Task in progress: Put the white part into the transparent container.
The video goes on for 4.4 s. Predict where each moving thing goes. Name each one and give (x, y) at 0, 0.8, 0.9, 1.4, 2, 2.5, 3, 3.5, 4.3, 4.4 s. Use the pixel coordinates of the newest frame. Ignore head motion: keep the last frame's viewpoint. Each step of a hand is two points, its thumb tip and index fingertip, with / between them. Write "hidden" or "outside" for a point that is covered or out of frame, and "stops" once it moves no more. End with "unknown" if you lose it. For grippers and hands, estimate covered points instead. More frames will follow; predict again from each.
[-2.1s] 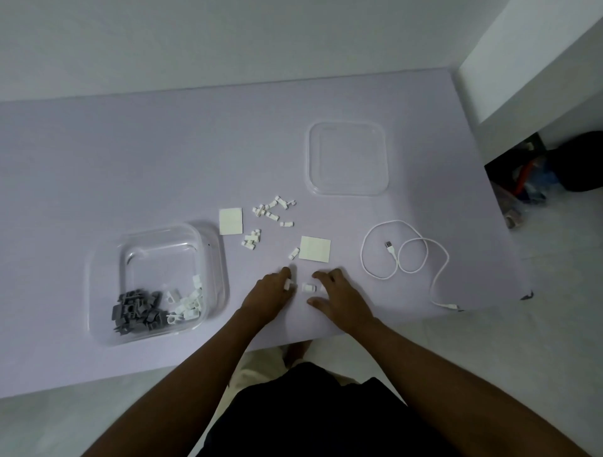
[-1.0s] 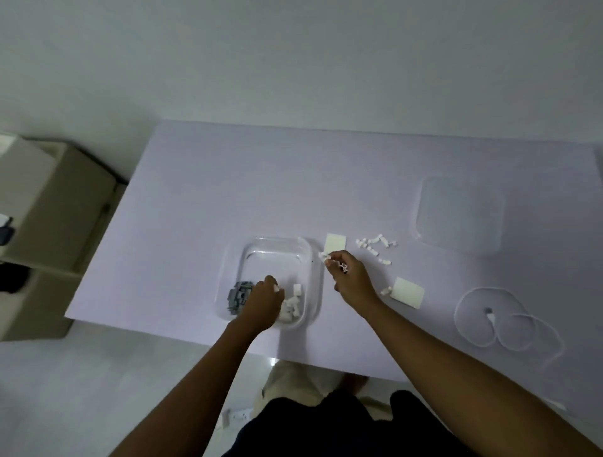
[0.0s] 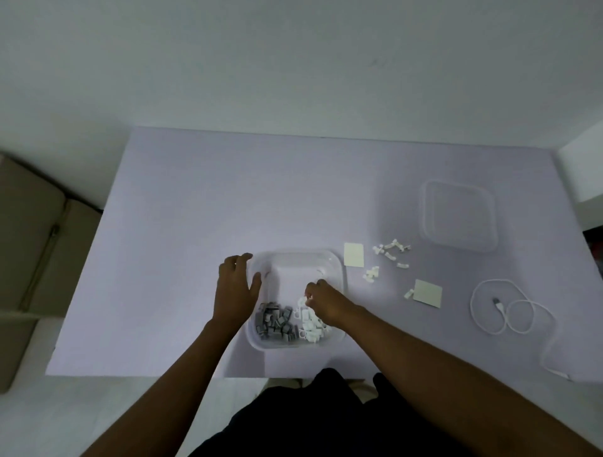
few white plastic clips: (306, 302) (303, 323) (303, 323) hidden hidden hidden hidden hidden hidden hidden
small bunch of white plastic parts: (371, 274) (371, 274) (371, 274) (371, 274) (371, 267) (372, 261) (383, 267) (376, 255) hidden hidden
left hand: (257, 275)/(250, 259) (255, 281)/(247, 263) (259, 281)/(243, 261) (348, 257)/(346, 242) (378, 277)/(377, 262) (376, 276)/(375, 268) (381, 263)/(382, 260) (386, 250)/(378, 253) stops
right hand: (317, 307)/(311, 302) (302, 316)/(299, 299) (304, 315)/(301, 301) (386, 281)/(385, 271) (401, 289)/(397, 284) (424, 268)/(417, 262) (400, 270)/(394, 262) (419, 255)/(423, 258) (398, 252)/(394, 235) (400, 250)/(394, 238)

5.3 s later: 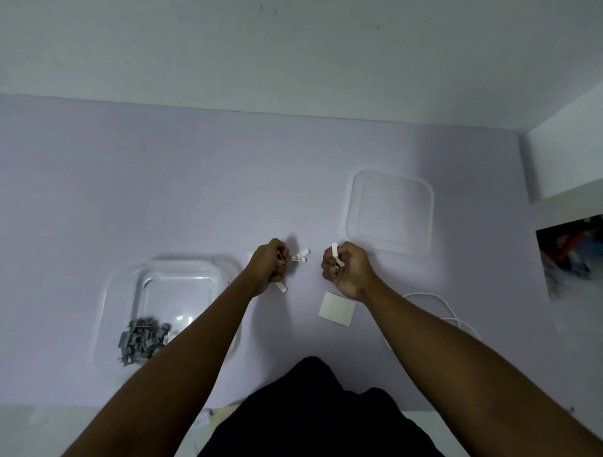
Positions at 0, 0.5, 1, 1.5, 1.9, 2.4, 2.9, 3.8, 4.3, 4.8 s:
small bunch of white plastic parts: (282, 260) (278, 267) (279, 264) (274, 258) (276, 267) (279, 274) (283, 279) (292, 287) (273, 278) (222, 283)
handful of white plastic parts: (336, 255) (332, 262) (305, 258) (305, 257) (318, 257) (339, 269) (319, 270) (352, 292) (335, 278) (316, 277)
left hand: (281, 248)/(282, 258) (283, 250)/(271, 265) (285, 262)/(281, 260) (271, 252)/(267, 259) (272, 261)/(271, 268) (285, 276)/(279, 274) (286, 280)/(278, 277) (297, 276)/(288, 289) (281, 270)/(276, 283) (198, 279)/(187, 294)
right hand: (333, 254)/(327, 258) (324, 235)/(325, 258) (297, 267)/(300, 248) (302, 264)/(305, 260) (318, 251)/(319, 251) (334, 248)/(332, 266) (306, 272)/(313, 258) (357, 267)/(348, 285) (326, 282)/(328, 275) (308, 262)/(307, 272)

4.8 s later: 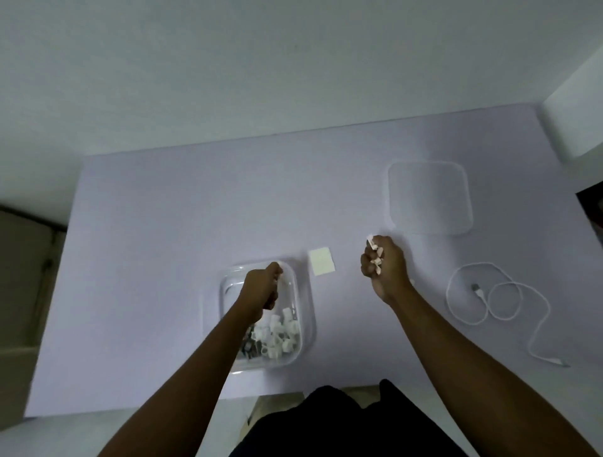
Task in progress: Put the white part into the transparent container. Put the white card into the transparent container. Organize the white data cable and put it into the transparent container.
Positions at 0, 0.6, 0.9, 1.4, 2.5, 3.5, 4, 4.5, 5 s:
white square card: (321, 261) (321, 261) (321, 261) (321, 261) (324, 260) (267, 259) (239, 292) (251, 290) (251, 291)
white square card: (392, 288) (392, 288) (392, 288) (392, 288) (389, 285) (312, 253) (264, 288) (270, 288) (271, 290)
small bunch of white plastic parts: (293, 275) (245, 290) (222, 297) stops
handful of white plastic parts: (376, 254) (276, 285) (262, 299) (233, 295) (228, 287) stops
left hand: (274, 273)/(269, 286) (228, 297)/(231, 284) (212, 291)/(216, 279) (195, 280)/(207, 285) (323, 277)/(319, 244) (260, 258)/(262, 269) (231, 296)/(231, 305) (245, 298)/(242, 292) (330, 267)/(331, 256)
right hand: (366, 243)/(367, 251) (266, 264)/(264, 278) (256, 284)/(252, 291) (235, 278)/(231, 290) (390, 302)/(390, 277) (315, 268)/(312, 260) (271, 301)/(263, 297) (273, 302)/(276, 283) (371, 286)/(364, 278)

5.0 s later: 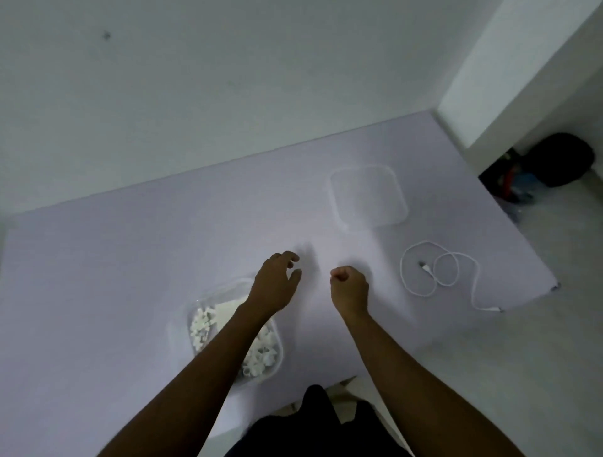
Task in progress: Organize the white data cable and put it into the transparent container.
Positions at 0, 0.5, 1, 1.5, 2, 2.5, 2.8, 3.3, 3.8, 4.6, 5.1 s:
white data cable: (441, 269) (441, 269) (458, 253) (422, 161) (276, 188) (105, 108) (76, 185) (20, 54) (21, 161) (92, 171) (92, 182)
left hand: (308, 269)/(306, 260) (409, 282)/(411, 273) (404, 242)/(407, 247) (422, 180)/(413, 206) (234, 66)/(240, 132) (76, 179)/(62, 240) outside outside/(5, 223) outside outside/(15, 186) outside/(9, 123)
right hand: (346, 280)/(339, 275) (439, 300)/(429, 290) (436, 229)/(447, 243) (445, 72)/(440, 86) (248, 112)/(278, 157) outside (28, 131)/(104, 170) outside outside/(82, 192) (55, 164)/(96, 189) (45, 181)/(76, 200)

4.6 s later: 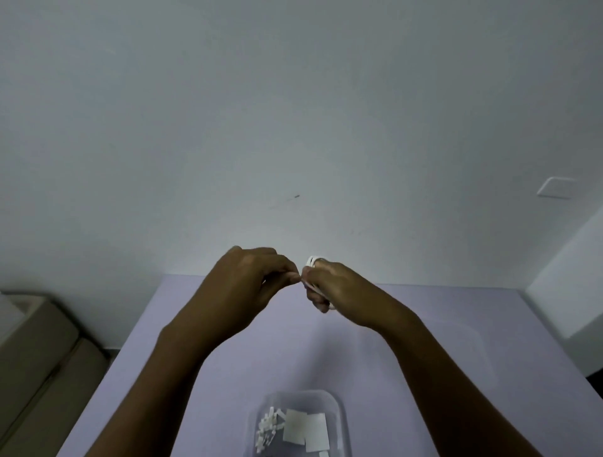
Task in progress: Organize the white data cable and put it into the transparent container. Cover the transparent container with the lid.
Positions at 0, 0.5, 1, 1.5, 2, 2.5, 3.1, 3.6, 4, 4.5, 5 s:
white data cable: (313, 278) (318, 284) (326, 278) (323, 275) (329, 287) (327, 296) (335, 306) (324, 375) (297, 426) (293, 444) (295, 440)
left hand: (299, 273)/(296, 279) (307, 261)/(316, 255) (308, 269)/(318, 266) (306, 261)/(317, 260) (314, 275)/(324, 272) (314, 289)/(320, 281) (319, 310)/(318, 294) (308, 378)/(311, 369) (282, 430)/(286, 419) (274, 445)/(281, 439) (366, 371)/(362, 365)
right hand: (308, 272)/(318, 289) (322, 283)/(332, 295) (319, 282)/(328, 294) (325, 267)/(319, 272) (335, 275)/(332, 270) (332, 283)/(327, 274) (338, 295)/(333, 287) (321, 361)/(315, 358) (297, 416)/(296, 413) (300, 437)/(302, 422) (399, 375)/(395, 369)

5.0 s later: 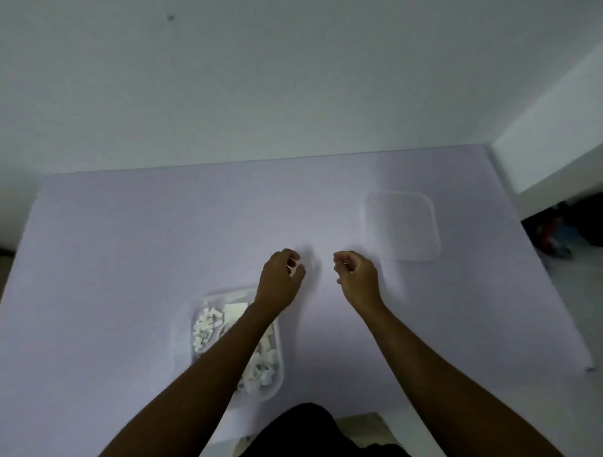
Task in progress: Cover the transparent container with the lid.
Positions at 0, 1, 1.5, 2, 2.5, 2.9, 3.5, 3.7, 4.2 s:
transparent plastic container: (231, 346) (231, 346) (231, 346) (231, 346) (231, 346) (244, 339) (320, 248) (335, 215) (339, 195)
transparent square lid: (401, 226) (396, 237) (279, 276) (224, 356) (225, 352) (242, 338) (320, 244) (336, 212) (340, 191)
white data cable: (227, 330) (227, 330) (227, 330) (227, 330) (227, 330) (249, 326) (320, 245) (332, 217) (336, 197)
white square card: (235, 312) (235, 312) (235, 312) (235, 312) (235, 312) (253, 304) (321, 230) (333, 204) (334, 186)
white square card: (261, 318) (261, 318) (261, 318) (261, 318) (261, 318) (275, 309) (341, 239) (352, 210) (353, 190)
small bunch of white plastic parts: (203, 333) (203, 333) (203, 333) (203, 333) (203, 333) (219, 315) (293, 236) (307, 210) (310, 192)
handful of white plastic parts: (210, 318) (210, 318) (210, 318) (210, 318) (210, 318) (226, 305) (299, 228) (313, 202) (315, 184)
left hand: (304, 264)/(301, 258) (358, 230)/(349, 236) (227, 258)/(222, 264) (175, 348)/(175, 358) (177, 345)/(175, 348) (193, 328)/(191, 334) (285, 225)/(277, 240) (301, 195)/(294, 211) (302, 171)/(298, 193)
right hand: (342, 262)/(338, 256) (424, 234)/(424, 241) (320, 262)/(322, 273) (266, 330)/(277, 326) (269, 329)/(281, 326) (283, 315)/(290, 329) (356, 231)/(358, 248) (369, 199)/(371, 216) (374, 176)/(376, 187)

